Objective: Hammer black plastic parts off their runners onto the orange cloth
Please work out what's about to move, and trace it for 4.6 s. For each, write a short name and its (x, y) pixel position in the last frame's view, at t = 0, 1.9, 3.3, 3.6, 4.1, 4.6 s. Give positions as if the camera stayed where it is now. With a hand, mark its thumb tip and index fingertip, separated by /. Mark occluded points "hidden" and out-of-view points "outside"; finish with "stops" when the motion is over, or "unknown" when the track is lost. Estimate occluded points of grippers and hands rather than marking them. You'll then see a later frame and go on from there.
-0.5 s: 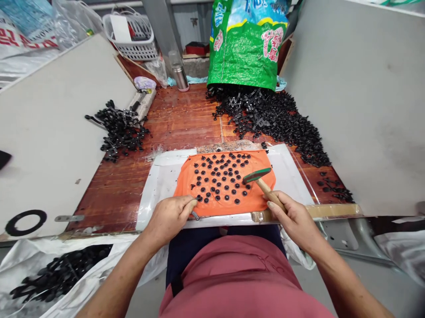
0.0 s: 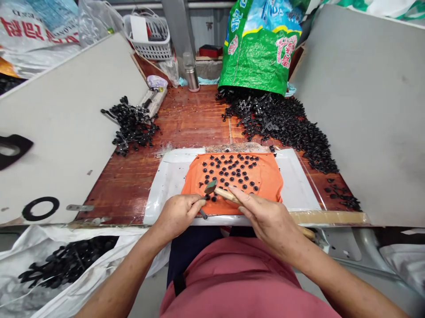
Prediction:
green-headed hammer with wooden handle: (232, 197) hidden (241, 201) (242, 203) (237, 198) (222, 193)
black plastic linked part: (203, 210) (178, 220) (195, 193) stops
left hand: (203, 201)/(201, 212) (181, 225)/(186, 229) (195, 195)/(196, 203) (195, 195)/(195, 205) (195, 197)/(197, 199) (196, 197)/(198, 199)

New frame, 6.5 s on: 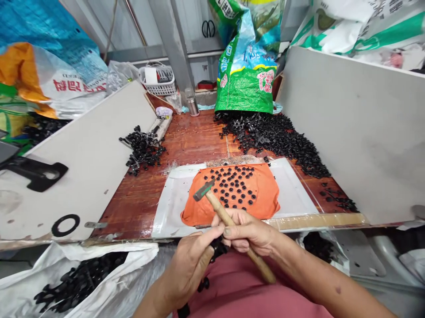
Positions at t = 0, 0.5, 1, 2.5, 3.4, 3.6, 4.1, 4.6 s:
green-headed hammer with wooden handle: (220, 211) (238, 201) (255, 226) (249, 222) (233, 210) (232, 210) (256, 197) (296, 193)
black plastic linked part: (216, 249) (199, 227) (208, 222) (211, 222) (213, 223) (212, 222) (202, 215) hidden
left hand: (208, 250)/(222, 229) (198, 219)/(202, 221) (209, 206)/(208, 207) (211, 208)/(211, 210) (212, 209)/(212, 210) (212, 210)/(212, 211) (201, 200)/(201, 200) (213, 146)/(214, 147)
right hand: (224, 235)/(217, 229) (235, 215)/(234, 216) (262, 233)/(248, 219) (258, 228)/(242, 214) (248, 218)/(232, 201) (246, 219)/(231, 201) (264, 207)/(251, 191) (300, 199)/(293, 191)

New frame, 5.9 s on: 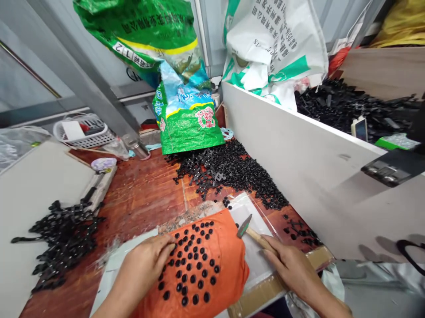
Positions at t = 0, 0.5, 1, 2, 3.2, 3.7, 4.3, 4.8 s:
green-headed hammer with wooden handle: (260, 239) (260, 239) (260, 240) (262, 240) (195, 235) (176, 267) (232, 254) (240, 257)
black plastic linked part: hidden hidden hidden (178, 175) (182, 269) (161, 281) outside outside
left hand: (172, 244)/(175, 244) (226, 195)/(227, 201) (168, 246)/(168, 256) (175, 184)/(178, 183) (174, 280)/(175, 240) (143, 283)/(155, 257) (136, 317)/(143, 314) (150, 305)/(151, 308)
right hand: (264, 249)/(256, 238) (265, 249)/(256, 240) (264, 250)/(259, 237) (263, 248)/(258, 237) (189, 262)/(194, 257) (162, 297)/(169, 296) (232, 272)/(234, 270) (238, 272)/(238, 266)

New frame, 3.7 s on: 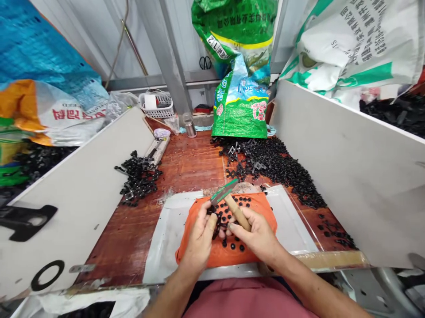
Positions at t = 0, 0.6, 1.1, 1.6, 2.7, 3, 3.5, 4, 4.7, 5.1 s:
green-headed hammer with wooden handle: (237, 211) (269, 226) (273, 232) (271, 231) (226, 237) (228, 227) (212, 237) (245, 224) (243, 228) (242, 228)
black plastic linked part: (216, 221) (196, 252) (203, 250) (206, 252) (207, 251) (205, 249) (208, 266) (197, 244) stops
left hand: (216, 212)/(215, 203) (200, 235)/(198, 240) (207, 234)/(202, 239) (208, 238)/(203, 240) (207, 241)/(204, 241) (203, 234)/(203, 234) (205, 262)/(212, 258) (195, 232)/(194, 246) stops
right hand: (228, 225)/(231, 227) (268, 237)/(267, 238) (271, 241)/(269, 239) (270, 240)/(265, 234) (242, 244)/(224, 228) (228, 239)/(222, 233) (210, 256)/(213, 255) (248, 229)/(243, 232) (247, 233)/(239, 227) (245, 233)/(237, 226)

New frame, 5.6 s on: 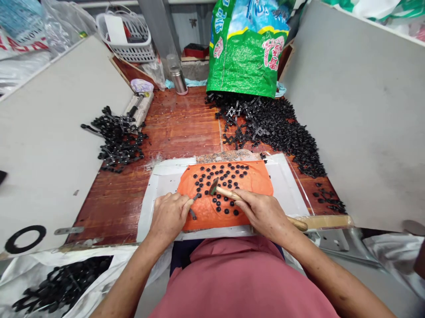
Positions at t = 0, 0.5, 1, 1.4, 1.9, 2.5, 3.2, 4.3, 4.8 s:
green-headed hammer with wooden handle: (234, 195) (218, 196) (217, 198) (228, 191) (214, 194) (237, 193) (244, 194) (222, 181) (279, 185)
black plastic linked part: (191, 210) (192, 211) (193, 210) (192, 208) (194, 209) (192, 205) (191, 189) (185, 184) (177, 193)
left hand: (190, 201)/(189, 209) (191, 200)/(190, 209) (191, 201)/(188, 212) (190, 199)/(187, 213) (191, 201)/(190, 210) (190, 209)/(196, 205) (190, 192)/(190, 196) (185, 187)/(188, 192) (184, 176)/(189, 180)
right hand: (237, 201)/(227, 191) (226, 203)/(213, 188) (227, 203)/(212, 189) (233, 198)/(221, 182) (228, 202)/(210, 188) (244, 199)/(231, 183) (250, 202)/(239, 185) (227, 189)/(217, 171) (282, 193)/(278, 179)

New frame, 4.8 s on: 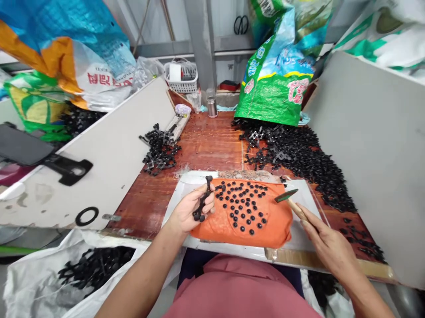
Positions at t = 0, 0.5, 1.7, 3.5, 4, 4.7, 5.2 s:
green-headed hammer with wooden handle: (299, 212) (320, 225) (316, 223) (318, 222) (318, 223) (300, 205) (236, 189)
black plastic linked part: (203, 200) (168, 134) hidden hidden hidden hidden hidden
black plastic linked part: hidden hidden (245, 154) (211, 203) (209, 194) stops
left hand: (211, 186)/(214, 190) (173, 136)/(170, 134) (249, 146)/(248, 154) (212, 196)/(208, 203) (209, 185)/(207, 195) (211, 188)/(209, 196) (211, 188)/(209, 195)
right hand: (303, 220)/(298, 205) (323, 229)/(313, 216) (322, 230)/(312, 215) (321, 230)/(318, 219) (321, 230)/(318, 219) (304, 216)/(299, 200) (241, 192)/(233, 178)

